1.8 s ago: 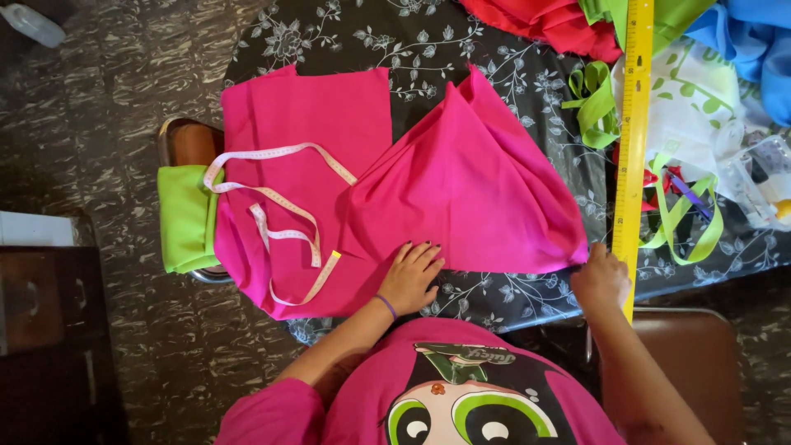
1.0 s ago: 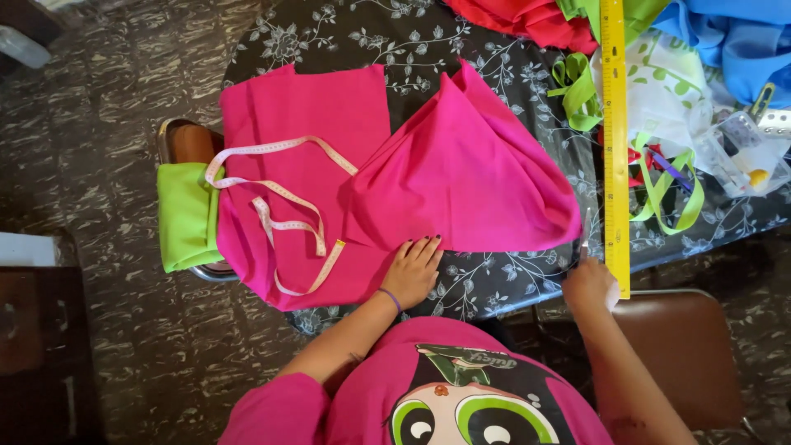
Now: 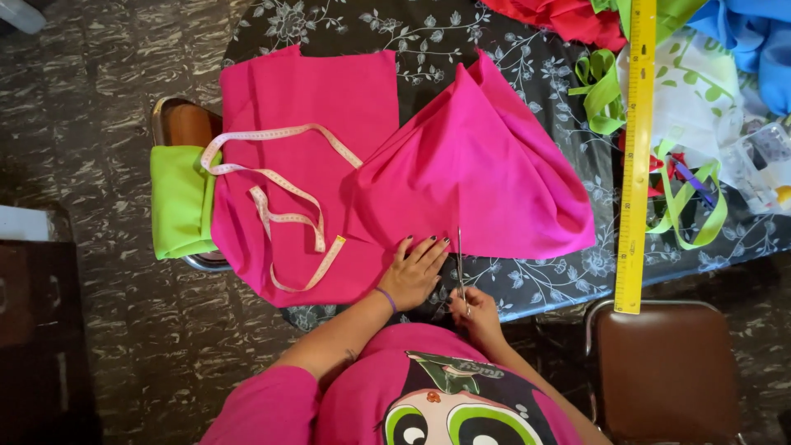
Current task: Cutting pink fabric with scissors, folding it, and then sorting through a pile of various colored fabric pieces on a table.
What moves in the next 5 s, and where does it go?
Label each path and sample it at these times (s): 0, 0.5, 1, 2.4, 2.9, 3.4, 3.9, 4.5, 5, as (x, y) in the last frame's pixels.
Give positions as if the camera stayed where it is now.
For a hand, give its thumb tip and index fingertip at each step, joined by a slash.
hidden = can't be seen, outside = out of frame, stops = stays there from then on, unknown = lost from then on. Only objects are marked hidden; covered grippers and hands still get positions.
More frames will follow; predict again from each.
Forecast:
metal scissors: (461, 274) (463, 265) (463, 266) (466, 245) (466, 233) (469, 224) (470, 218) (473, 207) (472, 207)
right hand: (448, 299)/(450, 298) (449, 290)/(451, 290) (448, 291)/(454, 294) (449, 267)/(456, 270) (453, 251)/(457, 260) (452, 243)/(458, 247) (452, 240)/(460, 245) (457, 228)/(465, 235) (455, 232)/(464, 234)

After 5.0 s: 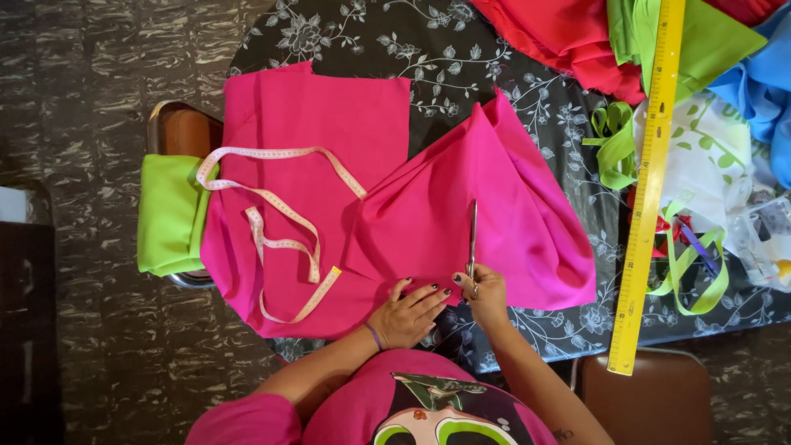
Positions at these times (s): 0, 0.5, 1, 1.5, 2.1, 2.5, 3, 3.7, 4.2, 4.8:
metal scissors: (472, 250) (476, 227) (479, 223) (481, 220) (484, 203) (483, 200) (484, 184) (484, 183) (485, 172) (488, 165)
right hand: (452, 274)/(461, 276) (459, 252)/(465, 261) (460, 252)/(464, 256) (458, 250)/(466, 259) (467, 232)/(467, 238) (461, 229)/(471, 237) (468, 216)/(471, 221) (469, 217)/(474, 219) (474, 203)/(475, 202) (476, 198)/(481, 201)

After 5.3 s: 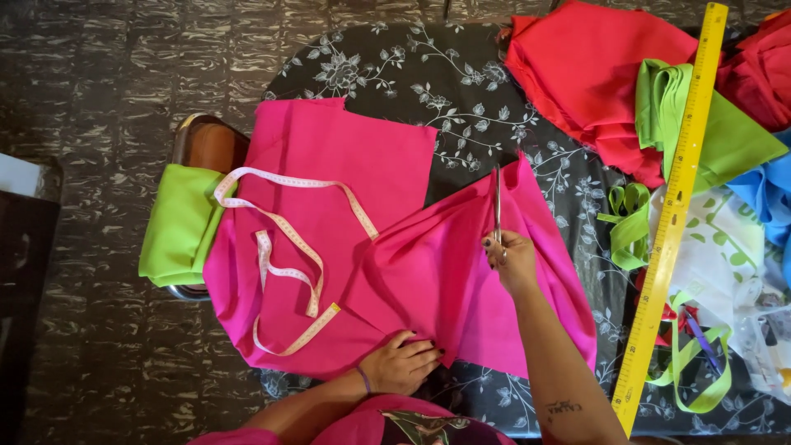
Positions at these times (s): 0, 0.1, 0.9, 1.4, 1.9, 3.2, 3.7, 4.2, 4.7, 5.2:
metal scissors: (498, 216) (497, 218) (559, 310) (627, 357) (522, 342) (583, 311) stops
pink fabric piece: (476, 272) (476, 272) (491, 264) (448, 306) (445, 319) (454, 326) (470, 419) outside outside outside
left hand: (428, 374)/(438, 362) (429, 374)/(439, 362) (374, 281)/(364, 243) (263, 269)/(245, 252) (370, 321)/(336, 269) (464, 343)/(461, 331) (471, 401)/(479, 381) outside (477, 299)/(479, 286) outside/(630, 435)
right hand: (483, 240)/(484, 242) (480, 239)/(486, 248) (534, 335)/(550, 340) (592, 386)/(604, 388) (504, 386)/(518, 358) (513, 327)/(495, 303) (537, 355)/(538, 343) outside outside outside

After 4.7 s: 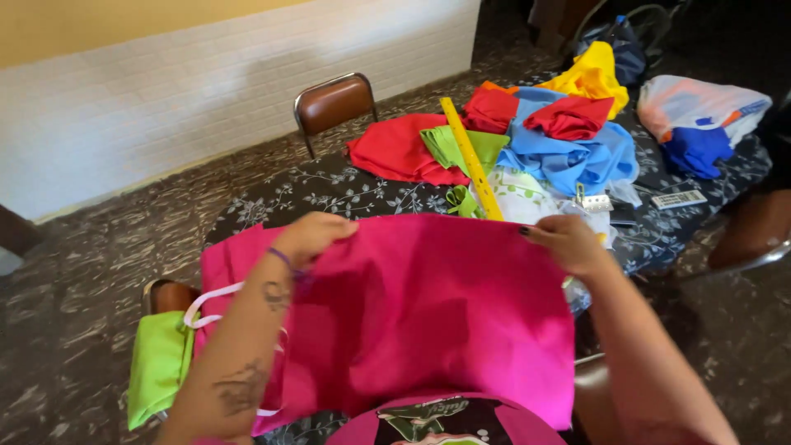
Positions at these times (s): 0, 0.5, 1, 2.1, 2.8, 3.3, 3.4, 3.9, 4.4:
pink fabric piece: (433, 315) (460, 246) (500, 297) (542, 230) (598, 197) (701, 115) (702, 120) (699, 100) (630, 117)
left hand: (358, 228)/(360, 227) (474, 250)/(466, 250) (514, 256)/(520, 249) (574, 192)/(577, 180) (541, 173)/(531, 163) (714, 134)/(736, 112) (732, 146)/(740, 134) (704, 144)/(690, 139) (623, 132)/(603, 139)
right hand: (527, 231)/(532, 243) (450, 276)/(453, 276) (557, 262)/(558, 247) (564, 271)/(540, 273) (666, 195)/(627, 186) (708, 131)/(687, 132) (729, 112)/(688, 131) (706, 107)/(699, 96) (649, 125)/(637, 119)

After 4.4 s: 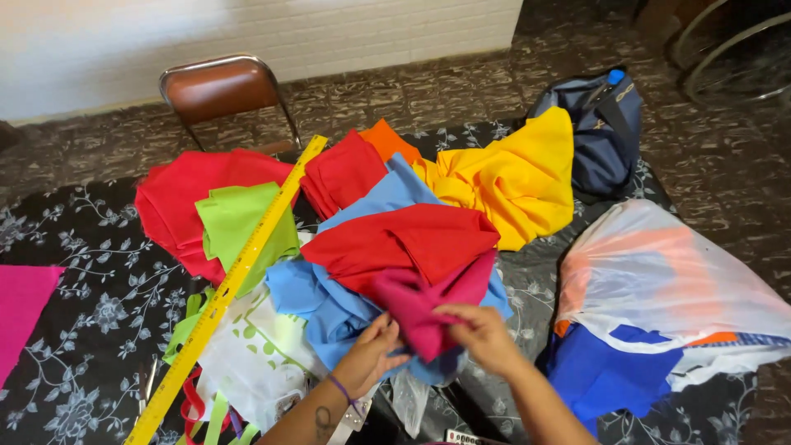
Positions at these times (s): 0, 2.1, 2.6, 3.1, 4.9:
pink fabric piece: (426, 303) (409, 310) (419, 313) stops
large yellow fabric piece: (519, 179) (657, 300) (539, 365) (475, 377) (509, 382)
left hand: (398, 325)/(402, 307) (390, 280)/(396, 272) (457, 374)/(464, 374) (370, 358)/(392, 348) (149, 335)/(83, 262)
right hand: (454, 328)/(436, 312) outside (639, 373)/(640, 342) (624, 401)/(653, 375) unknown

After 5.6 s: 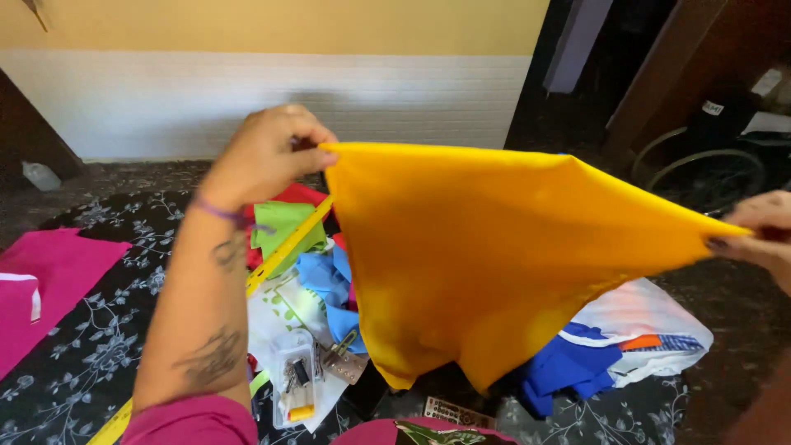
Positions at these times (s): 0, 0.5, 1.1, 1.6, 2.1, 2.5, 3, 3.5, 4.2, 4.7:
pink fabric piece: (352, 297) (352, 297) (352, 297) (352, 297) (352, 297) (352, 297) (352, 297) (437, 247) (440, 367) (438, 368)
large yellow fabric piece: (482, 247) (489, 283) (466, 351) (465, 374) (487, 366) (486, 336) (447, 366) (443, 377) (463, 340) (449, 333)
left hand: (328, 160)/(329, 153) (392, 130)/(390, 131) (344, 377)/(355, 372) (408, 311)/(400, 291) (476, 311)/(472, 318) (460, 313)/(458, 300) (370, 336)/(352, 322) (424, 253)/(416, 253) (390, 345)/(375, 338) (401, 352)/(388, 352)
right hand: (696, 224)/(699, 213) (629, 170)/(635, 165) (587, 440)/(575, 429) (525, 337)/(530, 319) (494, 332)/(493, 337) (504, 338)/(495, 325) (467, 404)/(463, 401) (528, 401)/(536, 381) (519, 417)/(533, 410) (520, 398)/(526, 400)

